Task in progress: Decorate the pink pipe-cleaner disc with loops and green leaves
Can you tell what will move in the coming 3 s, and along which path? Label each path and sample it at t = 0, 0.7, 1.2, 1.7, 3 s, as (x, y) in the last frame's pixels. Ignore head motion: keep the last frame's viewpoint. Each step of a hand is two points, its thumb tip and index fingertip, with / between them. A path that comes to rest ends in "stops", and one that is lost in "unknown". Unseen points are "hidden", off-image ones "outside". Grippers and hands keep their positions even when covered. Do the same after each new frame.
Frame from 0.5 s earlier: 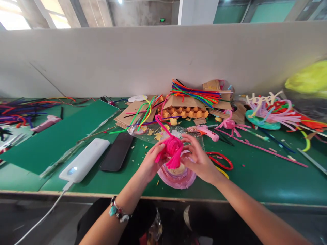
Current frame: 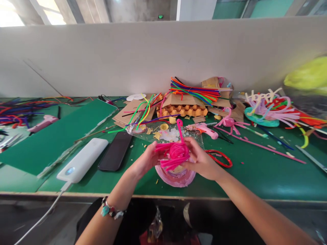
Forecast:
magenta pipe-cleaner swan: (176, 153) (172, 159) (173, 159) (174, 159) (165, 149)
left hand: (159, 139)/(172, 147) (174, 168)/(173, 153) (172, 165)/(170, 152) (174, 164)/(171, 152) (167, 144)/(164, 141)
right hand: (180, 164)/(179, 144) (177, 159)/(174, 156) (178, 154)/(173, 158) (179, 155)/(175, 158) (211, 131)/(209, 128)

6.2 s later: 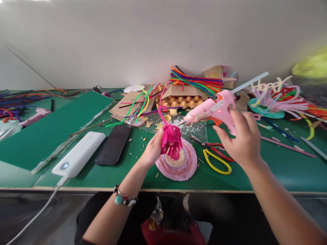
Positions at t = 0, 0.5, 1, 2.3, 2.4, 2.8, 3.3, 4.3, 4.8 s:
magenta pipe-cleaner swan: hidden hidden (172, 139) (167, 153) (168, 153) (169, 153) (169, 153) (168, 154) (169, 152)
right hand: (213, 126)/(223, 106) (215, 125)/(220, 107) (216, 126)/(221, 109) (218, 121)/(225, 109) (218, 121)/(225, 109) (218, 121)/(224, 109) (218, 121)/(225, 109) (217, 121)/(224, 109) (210, 125)/(215, 118)

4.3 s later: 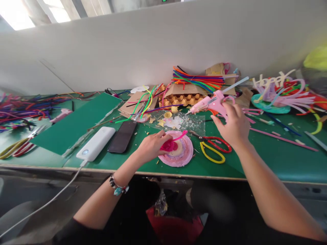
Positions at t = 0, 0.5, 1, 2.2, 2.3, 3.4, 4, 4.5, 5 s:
light pink pipe-cleaner swan: hidden (238, 113) (238, 113) (238, 113) (238, 113) (238, 113) (238, 113) (238, 110) (237, 107)
pink hot glue gun: (212, 104) (209, 111) (209, 114) (206, 116) (205, 117) (204, 121) stops
left hand: (166, 152)/(170, 140) (174, 151)/(171, 139) (168, 145)/(170, 144) (169, 145)/(169, 145) (169, 145)/(170, 145) (169, 145)/(169, 146) (168, 144)/(171, 144) (174, 144)/(175, 139) (172, 139)/(172, 141)
right hand: (212, 115)/(218, 104) (207, 120)/(213, 113) (207, 121)/(211, 116) (205, 123)/(209, 118) (204, 123)/(209, 119) (203, 126)/(207, 126) (204, 125)/(208, 124) unknown

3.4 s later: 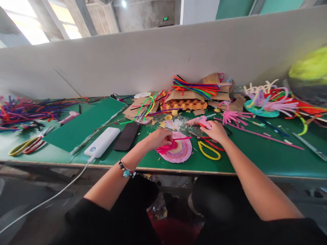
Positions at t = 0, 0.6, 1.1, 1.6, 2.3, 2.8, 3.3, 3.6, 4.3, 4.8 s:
light pink pipe-cleaner swan: (230, 116) (230, 116) (230, 113) (230, 110) (181, 139) (181, 139) (180, 139) (180, 139) (180, 142) (179, 142)
left hand: (169, 144)/(170, 144) (169, 142)/(171, 143) (174, 142)/(175, 138) (173, 139)/(172, 140) (171, 137)/(170, 139) (170, 136)/(170, 139) (171, 137)/(173, 138) (171, 137)/(171, 139) (171, 134)/(171, 137) (171, 132)/(172, 135)

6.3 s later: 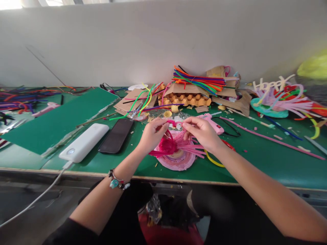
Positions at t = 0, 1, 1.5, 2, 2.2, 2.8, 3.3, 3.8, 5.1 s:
light pink pipe-cleaner swan: (184, 142) (185, 143) (185, 143) (185, 141) (184, 140) (190, 135) (206, 121) (186, 125) (180, 123)
pink hot glue gun: (211, 122) (211, 122) (211, 122) (211, 122) (211, 122) (211, 122) (211, 122) (211, 122) (218, 113)
left hand: (169, 124)/(175, 126) (171, 126)/(173, 126) (170, 126)/(174, 120) (168, 124)/(172, 121) (168, 125)/(171, 121) (177, 127)/(179, 121) (177, 123)/(177, 117) (173, 140)/(172, 143) (165, 139)/(167, 142)
right hand: (181, 124)/(182, 128) (182, 125)/(183, 128) (182, 126)/(182, 128) (184, 126)/(181, 125) (183, 143)/(179, 130) (189, 143)/(182, 130) (199, 130)/(202, 117) (190, 129)/(183, 124) (216, 123)/(221, 104)

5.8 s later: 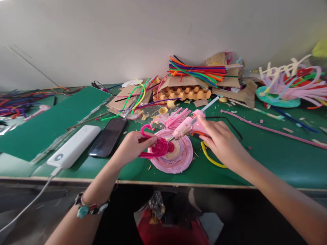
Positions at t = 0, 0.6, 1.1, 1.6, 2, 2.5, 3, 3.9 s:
pink hot glue gun: (195, 125) (195, 125) (208, 117) (244, 93) (200, 118) (191, 120) (191, 120) (235, 115)
right hand: (200, 135)/(198, 111) (197, 135)/(196, 110) (211, 131)/(213, 107) (238, 106)/(254, 88) (208, 129)/(206, 114) (204, 129)/(195, 120) (204, 129)/(194, 120) (228, 103)/(227, 101)

